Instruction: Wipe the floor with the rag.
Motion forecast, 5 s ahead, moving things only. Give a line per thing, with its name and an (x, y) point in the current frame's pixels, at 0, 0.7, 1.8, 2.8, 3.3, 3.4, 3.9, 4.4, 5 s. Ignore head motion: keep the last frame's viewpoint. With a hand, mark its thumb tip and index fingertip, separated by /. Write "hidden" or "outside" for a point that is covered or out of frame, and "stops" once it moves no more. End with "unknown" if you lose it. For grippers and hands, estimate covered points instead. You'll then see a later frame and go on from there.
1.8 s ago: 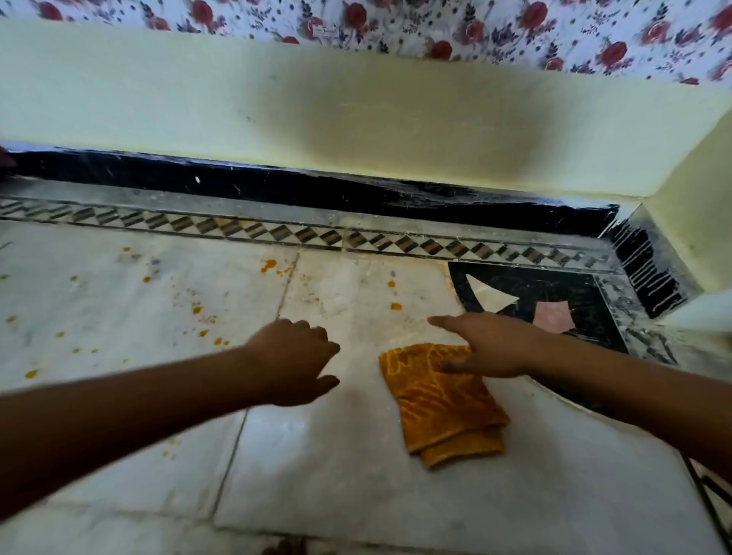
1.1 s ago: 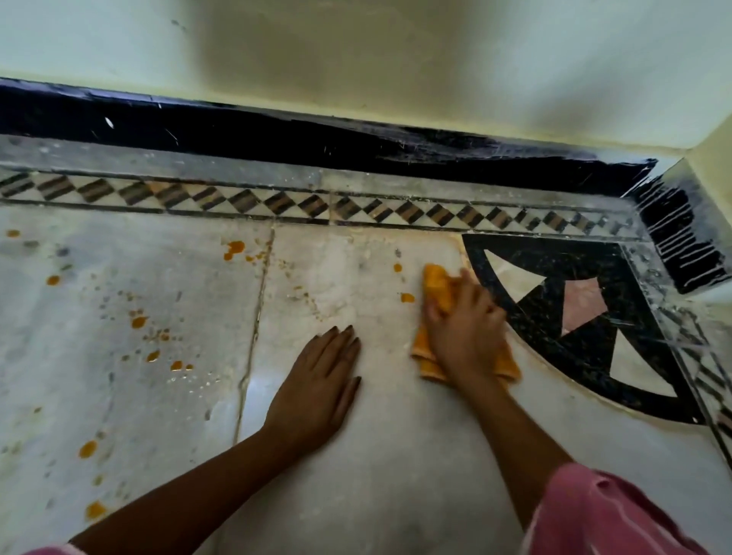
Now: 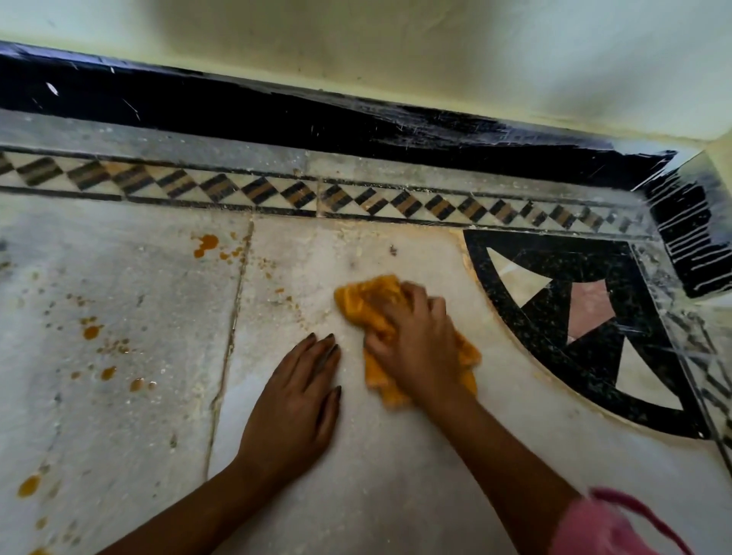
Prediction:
orange rag: (403, 341) (439, 379) (374, 351) (340, 329) (275, 323) (323, 304) (295, 328) (282, 329) (302, 356)
left hand: (340, 385)/(336, 348) (327, 378)/(317, 329) (284, 385)/(256, 339) (285, 384)/(227, 338) (266, 406)/(229, 374) (252, 428)/(219, 394) (242, 449)/(214, 404) (249, 453)/(211, 403) (234, 473)/(229, 430)
right hand: (366, 324)/(380, 285) (404, 368)/(407, 325) (346, 363)/(330, 323) (305, 347)/(292, 307) (242, 336)/(218, 295) (292, 306)/(282, 257) (257, 342)/(245, 294) (245, 345)/(229, 301) (267, 375)/(250, 327)

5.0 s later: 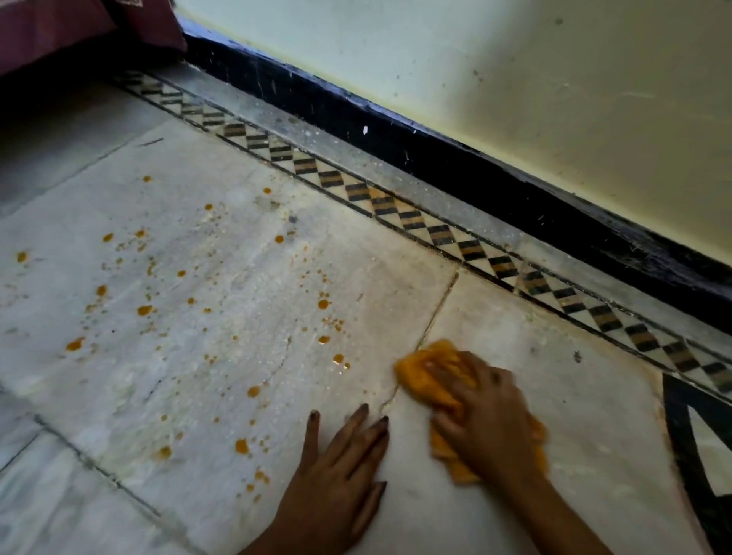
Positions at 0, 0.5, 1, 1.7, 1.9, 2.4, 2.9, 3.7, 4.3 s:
orange rag: (467, 410) (357, 435) (340, 388) (392, 423) (396, 317) (396, 377) (360, 441) (230, 386) (188, 409)
left hand: (382, 475)/(383, 435) (220, 437)/(212, 410) (232, 434)/(223, 402) (223, 427)/(220, 399) (224, 432)/(220, 399) (212, 433)/(218, 399) (105, 474)/(101, 444) (70, 487)/(79, 449) (58, 493)/(69, 451)
right hand: (428, 407)/(430, 360) (320, 441)/(321, 383) (301, 392)/(305, 342) (357, 430)/(353, 377) (365, 305)/(381, 268) (365, 370)/(371, 327) (336, 457)/(315, 397) (182, 392)/(190, 345) (137, 431)/(138, 382)

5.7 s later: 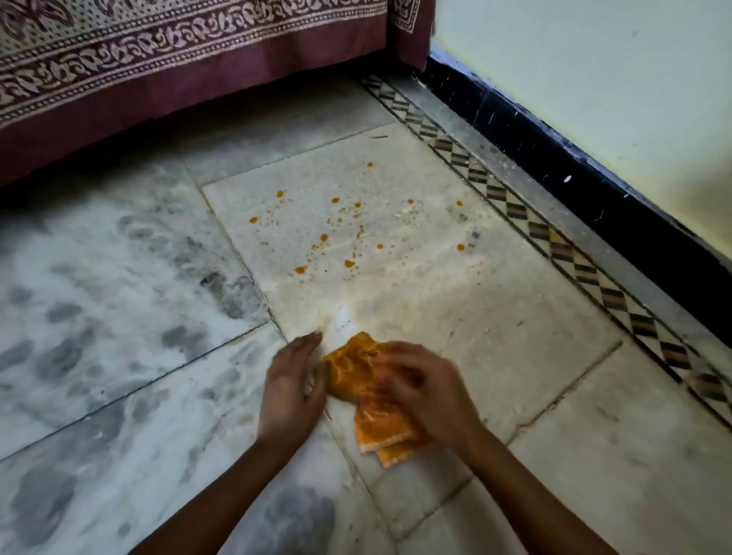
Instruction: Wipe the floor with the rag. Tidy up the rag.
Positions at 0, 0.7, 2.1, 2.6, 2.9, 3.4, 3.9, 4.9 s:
orange rag: (377, 397) (471, 242) (372, 351) (394, 312) (421, 311) (407, 297) (402, 303) (396, 334)
left hand: (328, 361)/(320, 337) (433, 258)/(428, 186) (351, 300)/(360, 265) (277, 321)/(270, 305) (280, 319)/(273, 302) (267, 315)/(264, 297) (253, 319)/(253, 297) (268, 324)/(273, 301)
right hand: (381, 367)/(378, 346) (469, 188)/(489, 154) (390, 297)/(380, 326) (345, 312)/(358, 285) (385, 300)/(388, 276) (371, 285)/(374, 263) (365, 296)/(365, 275) (350, 321)/(330, 298)

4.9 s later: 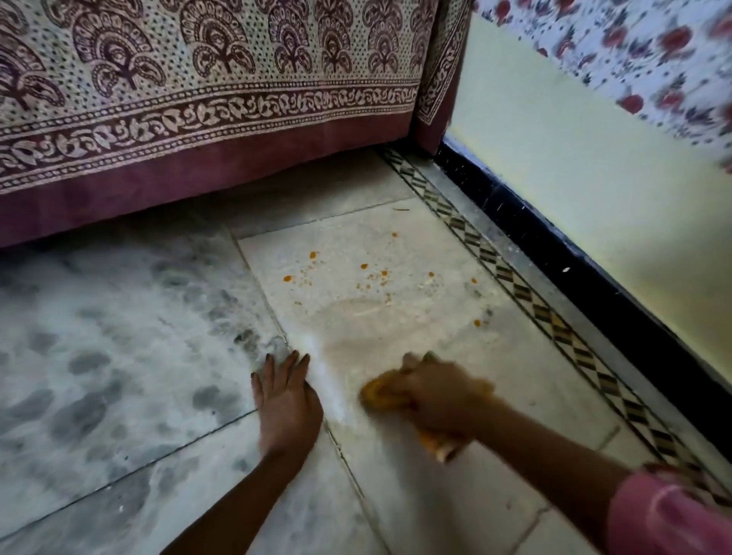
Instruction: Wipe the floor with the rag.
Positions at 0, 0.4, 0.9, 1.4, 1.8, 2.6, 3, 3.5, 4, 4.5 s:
orange rag: (429, 410) (462, 351) (507, 391) (514, 350) (517, 364) (481, 276) (526, 318) (493, 360) (439, 297) (445, 322)
left hand: (304, 390)/(305, 364) (400, 321)/(385, 307) (414, 340)/(404, 322) (425, 357)/(410, 350) (423, 345)/(412, 337) (417, 357)/(412, 328) (423, 340)/(409, 329) (411, 340)/(407, 315) (364, 317)/(358, 286) (352, 304)/(339, 303)
right hand: (391, 396)/(370, 369) (503, 332)/(481, 297) (480, 380)/(477, 353) (490, 331)/(490, 316) (490, 356)/(483, 336) (462, 261)/(463, 246) (499, 305)/(506, 283) (470, 360)/(453, 338) (428, 279)/(419, 243) (416, 317)/(420, 303)

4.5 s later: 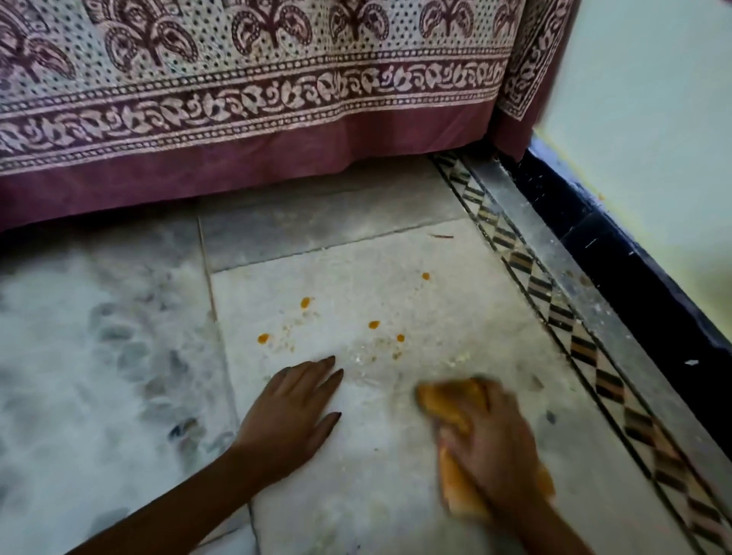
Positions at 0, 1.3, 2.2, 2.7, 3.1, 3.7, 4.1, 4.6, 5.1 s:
orange rag: (478, 446) (375, 334) (392, 386) (355, 419) (293, 343) (382, 332) (481, 347) (483, 376) (458, 357)
left hand: (341, 399)/(332, 378) (276, 390)/(281, 361) (220, 370)/(224, 345) (201, 370)/(211, 344) (205, 374)/(218, 343) (283, 369)/(293, 337) (341, 334)/(349, 310) (336, 313)/(340, 291) (348, 287)/(347, 258)
right hand: (436, 422)/(448, 393) (340, 311)/(365, 280) (360, 374)/(367, 339) (327, 427)/(319, 378) (261, 334)/(259, 297) (352, 318)/(361, 285) (454, 320)/(473, 296) (457, 402)/(466, 350) (438, 372)/(439, 330)

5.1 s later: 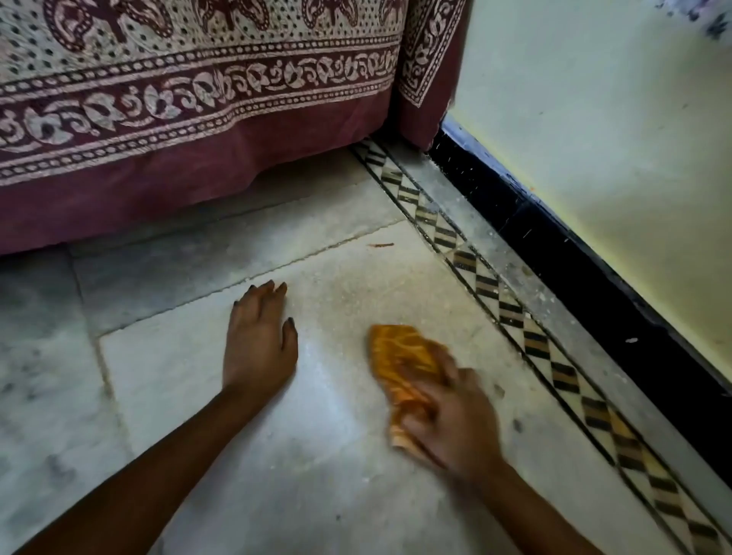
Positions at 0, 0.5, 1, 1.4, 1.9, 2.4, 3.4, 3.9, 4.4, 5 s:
orange rag: (416, 387) (354, 315) (379, 247) (493, 349) (339, 352) (371, 256) (200, 353) (169, 306) (314, 252) (411, 299)
left hand: (284, 323)/(277, 289) (285, 325)/(281, 298) (284, 325)/(274, 286) (277, 329)/(262, 275) (259, 321)/(253, 284) (134, 384)/(141, 356) (86, 384)/(75, 352) (85, 380)/(71, 339) (134, 379)/(125, 352) (230, 404)/(242, 374)
right hand: (397, 406)/(392, 356) (337, 335)/(335, 291) (348, 264)/(358, 234) (477, 372)/(474, 325) (320, 386)/(305, 334) (351, 276)/(354, 245) (200, 395)/(163, 358) (136, 327)/(115, 289) (287, 268)/(285, 241) (381, 311)/(386, 278)

